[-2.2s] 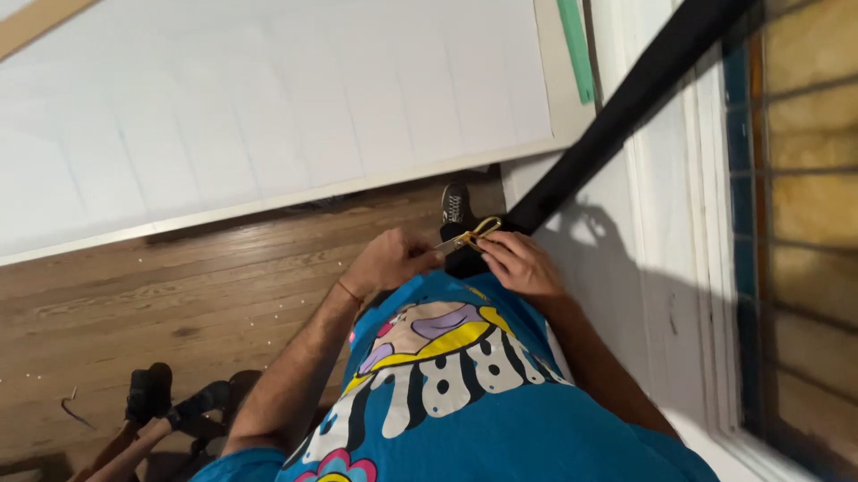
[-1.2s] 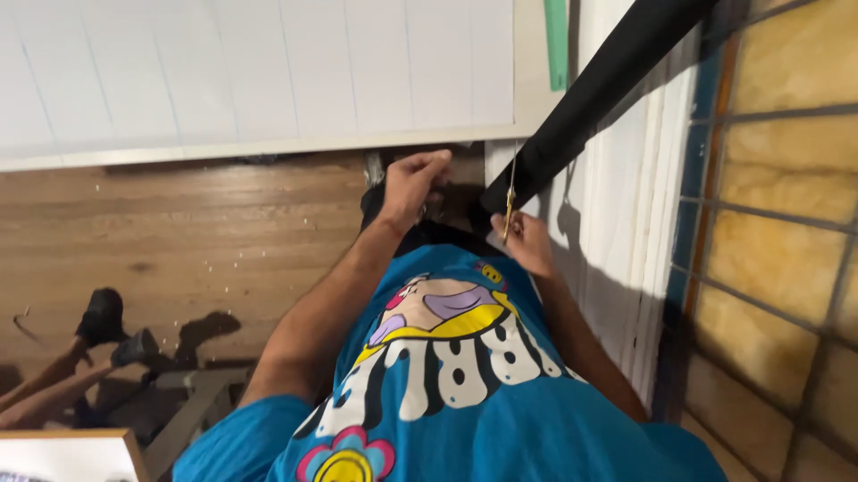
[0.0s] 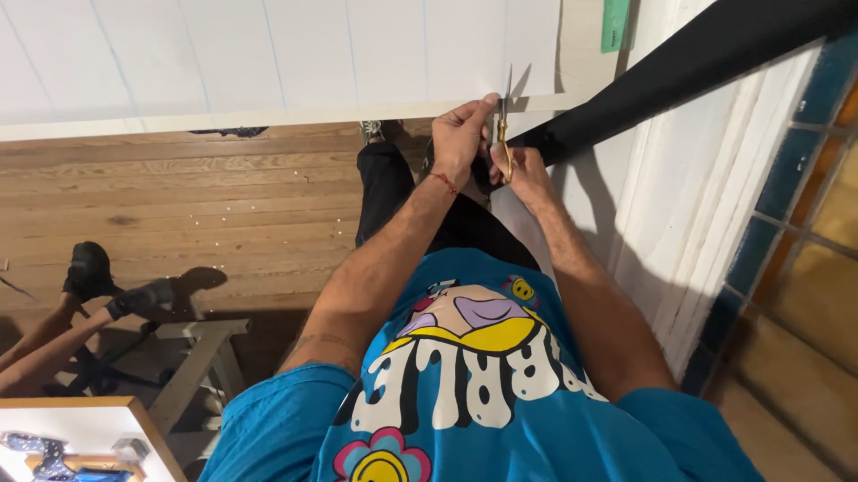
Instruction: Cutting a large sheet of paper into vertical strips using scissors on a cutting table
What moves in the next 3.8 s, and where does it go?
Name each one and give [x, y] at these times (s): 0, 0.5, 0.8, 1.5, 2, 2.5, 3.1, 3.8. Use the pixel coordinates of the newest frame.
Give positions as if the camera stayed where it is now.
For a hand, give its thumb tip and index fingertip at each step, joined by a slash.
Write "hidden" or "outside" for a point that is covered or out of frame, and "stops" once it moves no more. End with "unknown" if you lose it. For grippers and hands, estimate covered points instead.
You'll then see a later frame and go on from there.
gold-handled scissors: [503, 123] [501, 126] [500, 126] [500, 132] [501, 125] [501, 110] [503, 68] [506, 16]
right hand: [487, 144]/[488, 173] [485, 143]/[487, 175] [488, 147]/[492, 179] [482, 145]/[490, 183] [481, 138]/[491, 177] [484, 121]/[495, 163] [482, 80]/[492, 126] [485, 31]/[498, 83]

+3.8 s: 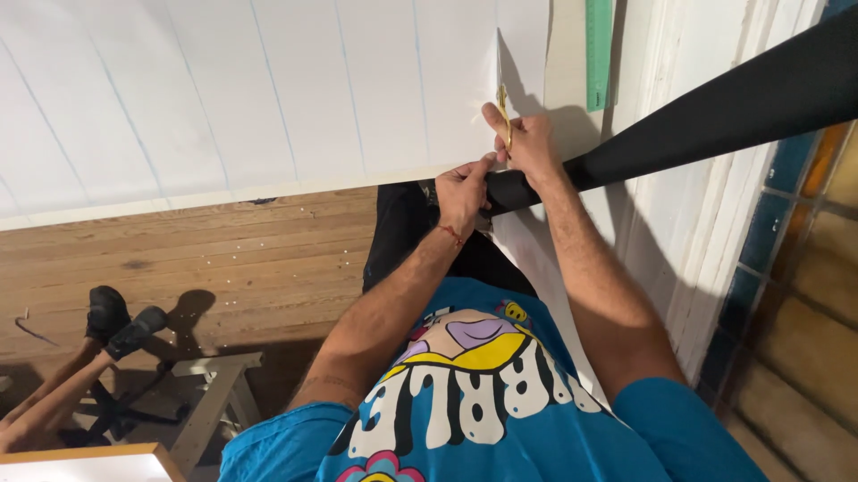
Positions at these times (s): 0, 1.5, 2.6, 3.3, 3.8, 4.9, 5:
gold-handled scissors: [501, 92] outside [552, 66] outside outside outside outside
left hand: [492, 156]/[493, 168] [493, 153]/[495, 178] [478, 180]/[475, 185] [485, 87]/[494, 11] [503, 73]/outside [496, 59]/outside [496, 58]/outside
right hand: [482, 106]/[497, 148] outside/[496, 36] [523, 123]/[533, 110] outside outside outside outside

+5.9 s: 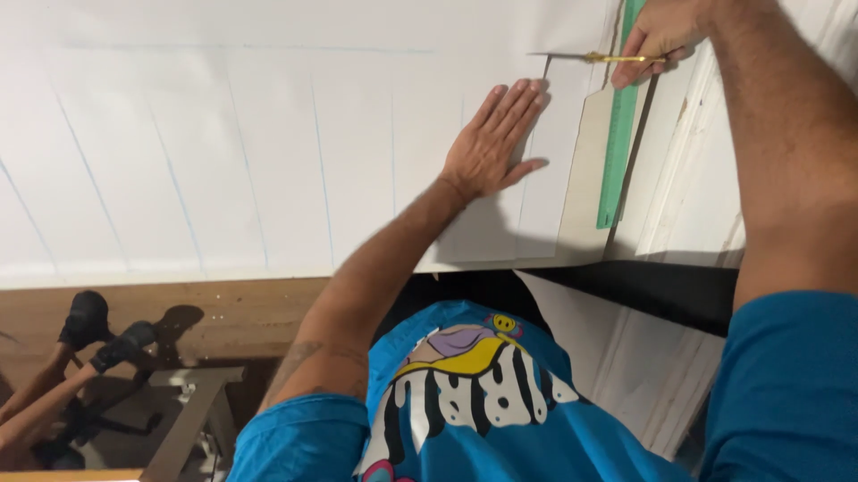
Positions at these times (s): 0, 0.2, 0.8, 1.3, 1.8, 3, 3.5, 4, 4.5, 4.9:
gold-handled scissors: [594, 58] [595, 58] [586, 59] [576, 60] [567, 61] [537, 60] [524, 59] [502, 57] [482, 57] [469, 53]
right hand: [614, 90]/[624, 90] [611, 91]/[626, 91] [608, 95]/[614, 92] [596, 97]/[602, 91] [588, 95]/[593, 91] [555, 95]/[568, 90] [539, 94]/[562, 87] [522, 88]/[543, 82] [496, 93]/[526, 84] [487, 89]/[511, 77]

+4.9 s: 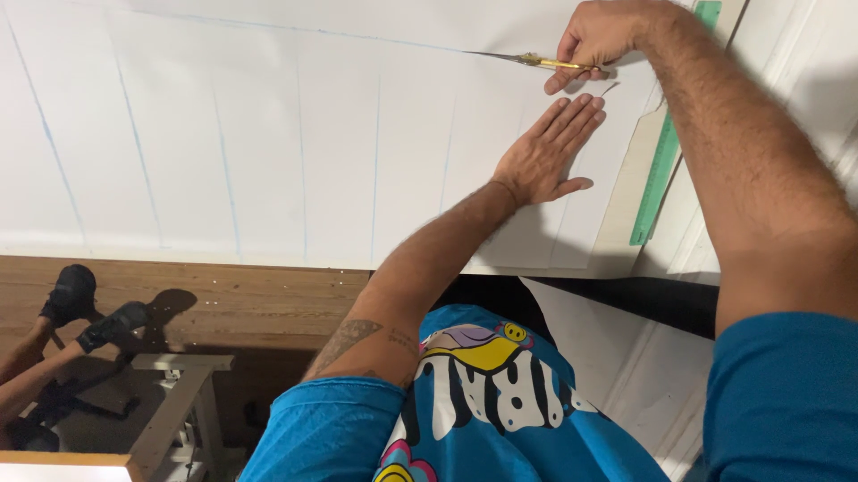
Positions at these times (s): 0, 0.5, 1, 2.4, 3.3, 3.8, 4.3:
gold-handled scissors: [531, 59] [512, 59] [492, 56] [420, 40] [346, 32] [313, 31] [274, 30]
left hand: [595, 186]/[603, 113] [596, 185]/[603, 113] [596, 185]/[602, 112] [595, 185]/[602, 112] [590, 190]/[590, 120] [590, 191]/[589, 128] [591, 193]/[588, 133]
right hand: [546, 96]/[569, 86] [522, 95]/[553, 87] [504, 94]/[532, 88] [434, 79]/[472, 65] [364, 72]/[396, 65] [330, 71]/[366, 61] [294, 72]/[329, 58]

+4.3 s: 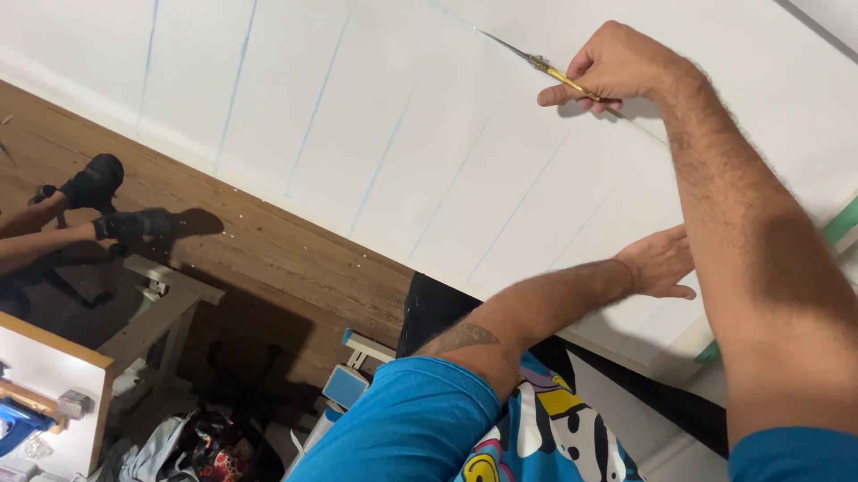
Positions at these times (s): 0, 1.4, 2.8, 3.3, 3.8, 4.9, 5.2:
gold-handled scissors: [540, 63] [536, 41] [472, 0] outside outside outside outside
left hand: [695, 301]/[714, 247] [481, 177]/[521, 107] [480, 174]/[515, 103] stops
right hand: [536, 105]/[574, 107] [527, 81]/[564, 90] [471, 45]/[516, 48] [442, 29]/[484, 33] [413, 18]/[452, 29] outside outside

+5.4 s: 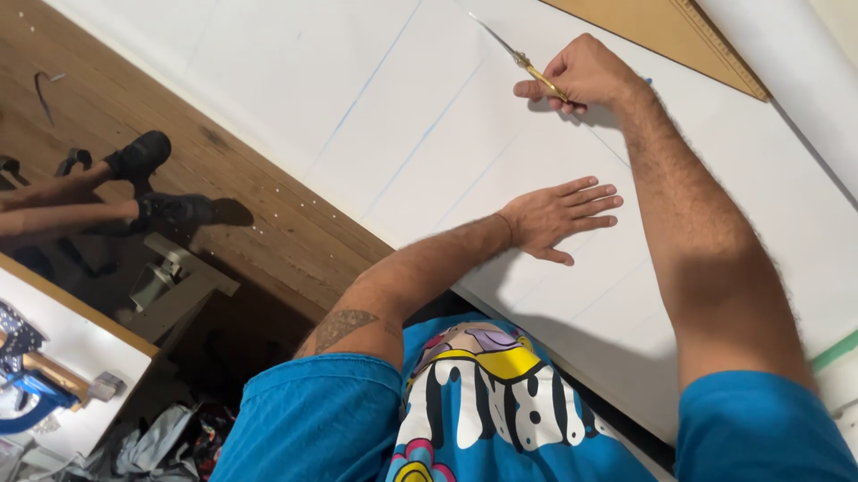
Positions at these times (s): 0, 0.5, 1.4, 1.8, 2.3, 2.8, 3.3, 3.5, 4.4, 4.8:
gold-handled scissors: [523, 62] [503, 46] [470, 9] outside outside outside outside outside outside outside
left hand: [574, 265]/[617, 218] [571, 266]/[614, 219] [570, 265]/[614, 217] [565, 263]/[610, 214] [566, 264]/[611, 209] [564, 264]/[608, 211] [561, 275]/[607, 216] [570, 272]/[609, 216] [387, 43]/outside [387, 43]/outside
right hand: [510, 92]/[539, 108] [490, 76]/[520, 93] [461, 44]/[501, 54] [438, 22]/[479, 34] outside/[453, 6] outside outside outside outside outside

